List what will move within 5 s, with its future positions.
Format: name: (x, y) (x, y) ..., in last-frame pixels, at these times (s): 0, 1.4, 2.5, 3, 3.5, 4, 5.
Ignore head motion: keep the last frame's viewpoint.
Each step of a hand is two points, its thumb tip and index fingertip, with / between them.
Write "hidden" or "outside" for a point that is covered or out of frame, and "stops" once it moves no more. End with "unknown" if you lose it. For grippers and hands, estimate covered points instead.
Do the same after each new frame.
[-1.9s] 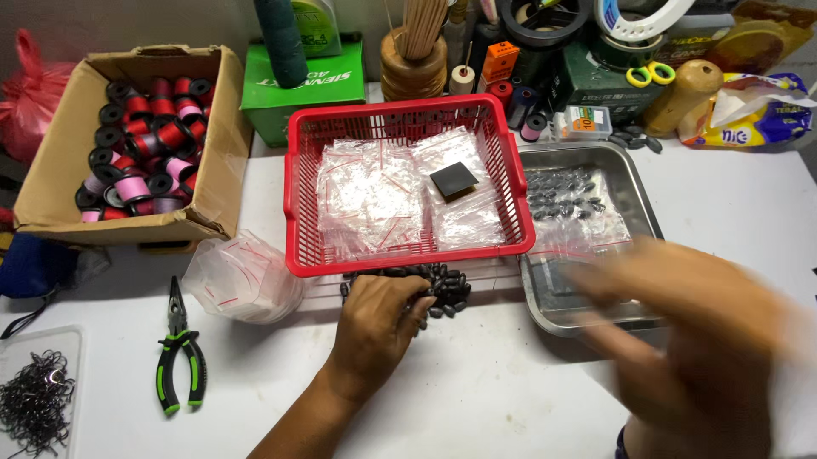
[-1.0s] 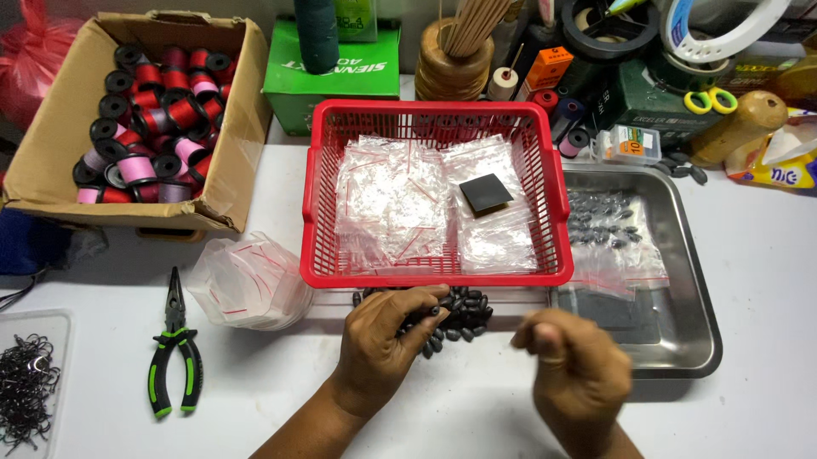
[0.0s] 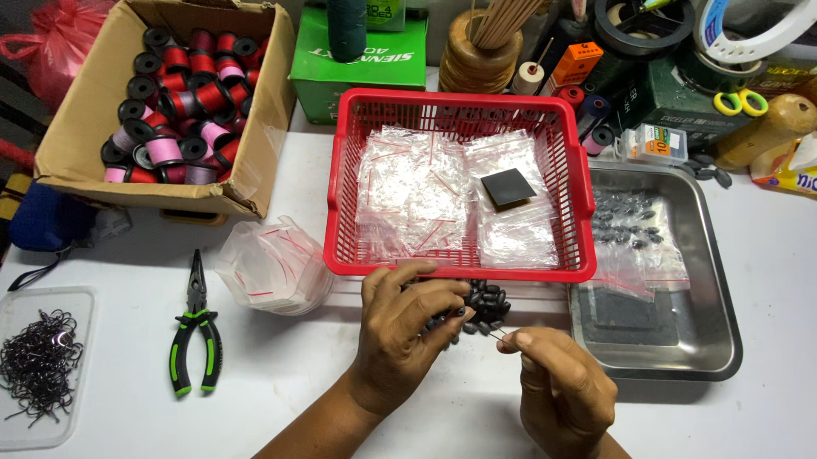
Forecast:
handful of dark oval fishing sinkers: (451, 315) (466, 319) (472, 330) stops
thin bent metal wire pin: (497, 334) (509, 329) (500, 327) (496, 326) (498, 325) (505, 324) (505, 319)
left hand: (466, 311)/(460, 304) (482, 326)/(477, 311) (487, 334)/(483, 323) stops
right hand: (532, 355)/(524, 342) (540, 347)/(534, 334) (516, 340)/(510, 323) (509, 328)/(494, 315) (506, 328)/(492, 318) (519, 325)/(508, 305) (517, 323)/(497, 308)

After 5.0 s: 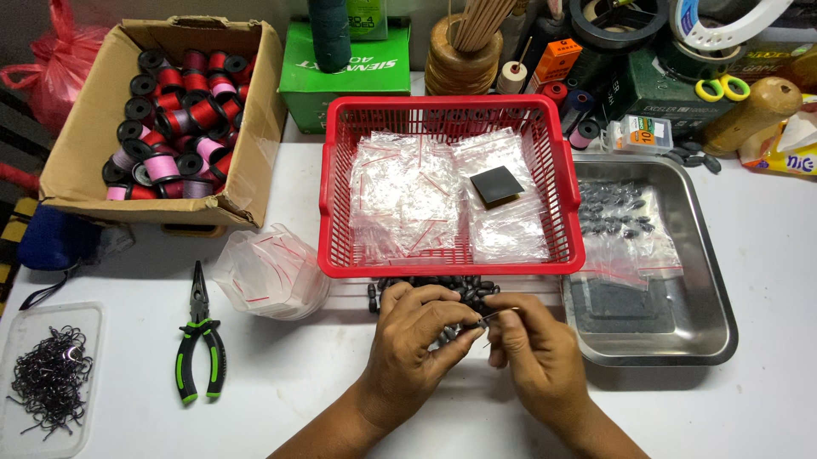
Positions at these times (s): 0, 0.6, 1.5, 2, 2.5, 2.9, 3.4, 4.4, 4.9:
handful of dark oval fishing sinkers: (465, 326) (464, 328) (464, 330) (460, 329) (458, 324) (457, 323) (451, 322) (442, 314) (444, 316)
thin bent metal wire pin: (495, 314) (493, 317) (497, 327) (538, 327) (499, 320) (494, 317) (481, 314) (466, 341) (475, 313)
left hand: (479, 331)/(474, 320) (480, 334)/(474, 323) (475, 334)/(475, 324) (472, 331)/(472, 321) (470, 326)/(467, 313) (470, 326)/(465, 313) (469, 324)/(464, 310) (459, 312)/(458, 299) (460, 313)/(458, 300)
right hand: (507, 317)/(487, 303) (493, 323)/(475, 316) (517, 316)/(489, 300) (522, 304)/(500, 298) (528, 305)/(514, 278) (515, 300)/(503, 294) (495, 321)/(486, 299) (475, 320)/(477, 299) (484, 305)/(482, 293)

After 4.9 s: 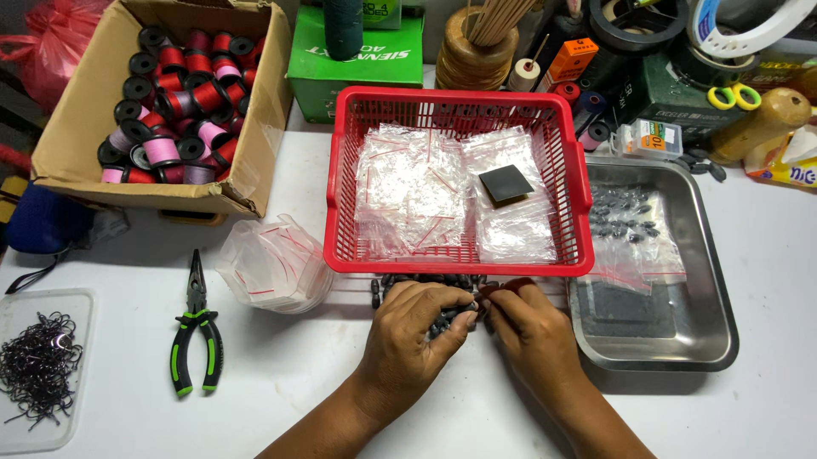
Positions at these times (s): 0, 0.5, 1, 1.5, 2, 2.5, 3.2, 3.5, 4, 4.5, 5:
handful of dark oval fishing sinkers: (454, 316) (453, 312) (459, 311) (459, 317) (458, 316) (462, 318) (469, 315) (463, 309) (467, 291) (484, 308) (495, 314)
thin bent metal wire pin: (483, 314) (496, 308) (512, 305) (510, 296) (507, 305) (509, 305) (523, 308) (503, 292) (552, 312) (530, 303) (533, 306)
left hand: (471, 314)/(470, 301) (469, 313)/(468, 299) (474, 310)/(471, 299) (480, 315)/(473, 305) (478, 314)/(470, 305) (481, 317)/(476, 308) (485, 317)/(480, 306) (484, 310)/(481, 300) (490, 295)/(486, 278) (497, 315)/(496, 295) (513, 320)/(511, 302)
right hand: (489, 305)/(488, 294) (519, 305)/(504, 282) (544, 305)/(532, 293) (542, 305)/(535, 292) (538, 310)/(530, 300) (530, 312)/(531, 289) (543, 298)/(531, 296) (539, 297)/(526, 299) (576, 292)/(562, 315) (560, 294)/(541, 306) (560, 295)/(540, 307)

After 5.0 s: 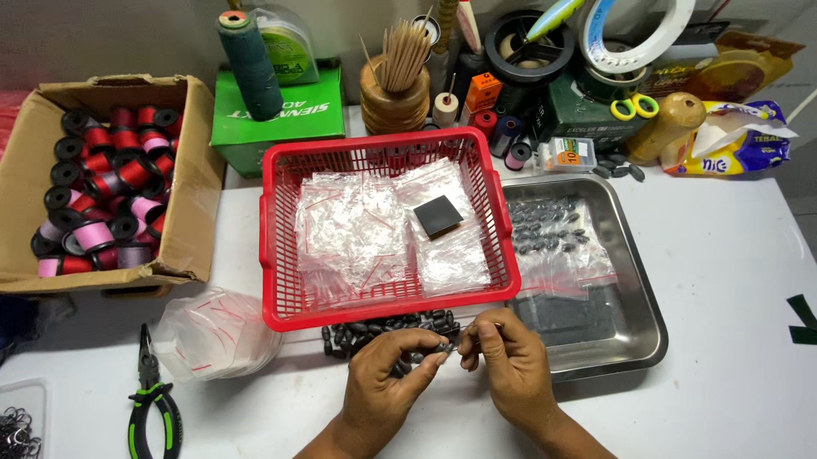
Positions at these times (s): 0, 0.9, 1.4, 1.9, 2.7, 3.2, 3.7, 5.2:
left hand: (443, 356)/(438, 340) (440, 353)/(436, 338) (438, 354)/(431, 337) (438, 352)/(431, 335) (434, 347)/(427, 331) stops

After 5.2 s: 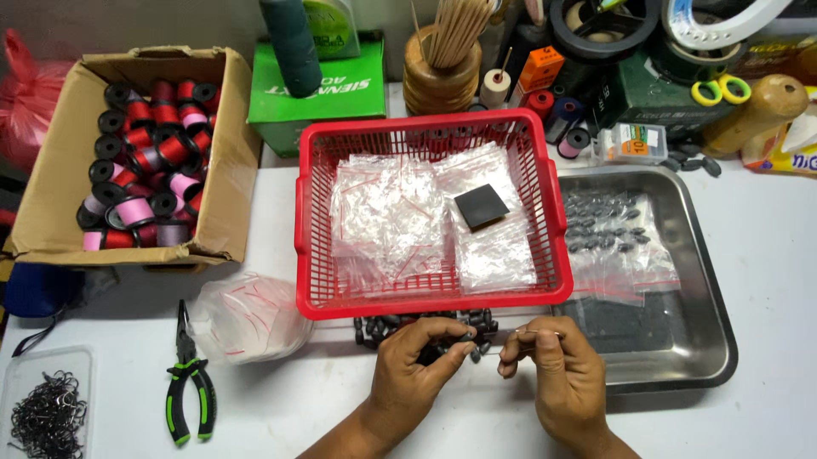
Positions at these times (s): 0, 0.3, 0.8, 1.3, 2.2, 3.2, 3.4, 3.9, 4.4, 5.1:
handful of dark oval fishing sinkers: (451, 343) (455, 348) (460, 347) (460, 352) (454, 365) (451, 368) (447, 370) (449, 377) (449, 375) (458, 377)
thin bent metal wire pin: (517, 335) (499, 339) (494, 342) (495, 347) (486, 363) (479, 368) (476, 375) stops
left hand: (471, 346)/(466, 330) (474, 352)/(469, 335) (476, 350)/(471, 336) (478, 357)/(473, 342) (470, 370)/(470, 352) (465, 371)/(469, 357) (466, 375)/(467, 361) (463, 374)/(468, 368) (470, 378)/(471, 370) (459, 370)/(476, 388)
right hand: (546, 334)/(520, 339) (531, 340)/(509, 347) (512, 336)/(497, 345) (520, 334)/(504, 344) (505, 340)/(488, 354) (498, 350)/(483, 366) (493, 355)/(481, 371) (486, 361)/(477, 375) (495, 355)/(484, 373) (480, 362)/(477, 374)

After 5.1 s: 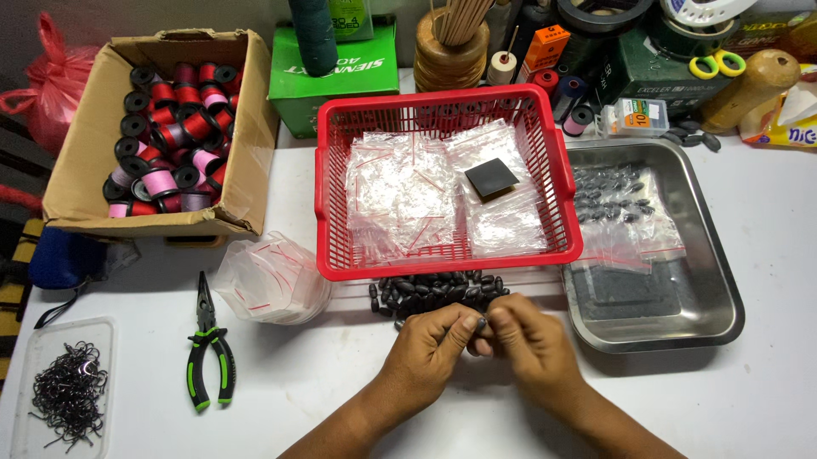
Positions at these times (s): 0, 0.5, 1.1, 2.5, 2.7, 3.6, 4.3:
thin bent metal wire pin: (490, 330) (494, 328) (503, 329) (500, 315) (485, 317) stops
left hand: (476, 317)/(492, 338) (490, 334)/(480, 321) (491, 333)/(483, 325) (486, 333)/(478, 323) (486, 333)/(474, 325) (483, 328)/(479, 318) (472, 317)/(484, 327)
right hand: (494, 317)/(492, 330) (502, 312)/(494, 333) (519, 305)/(510, 329) (519, 298)/(506, 323) (488, 319)/(489, 348) (500, 310)/(494, 335) (503, 309)/(499, 336)

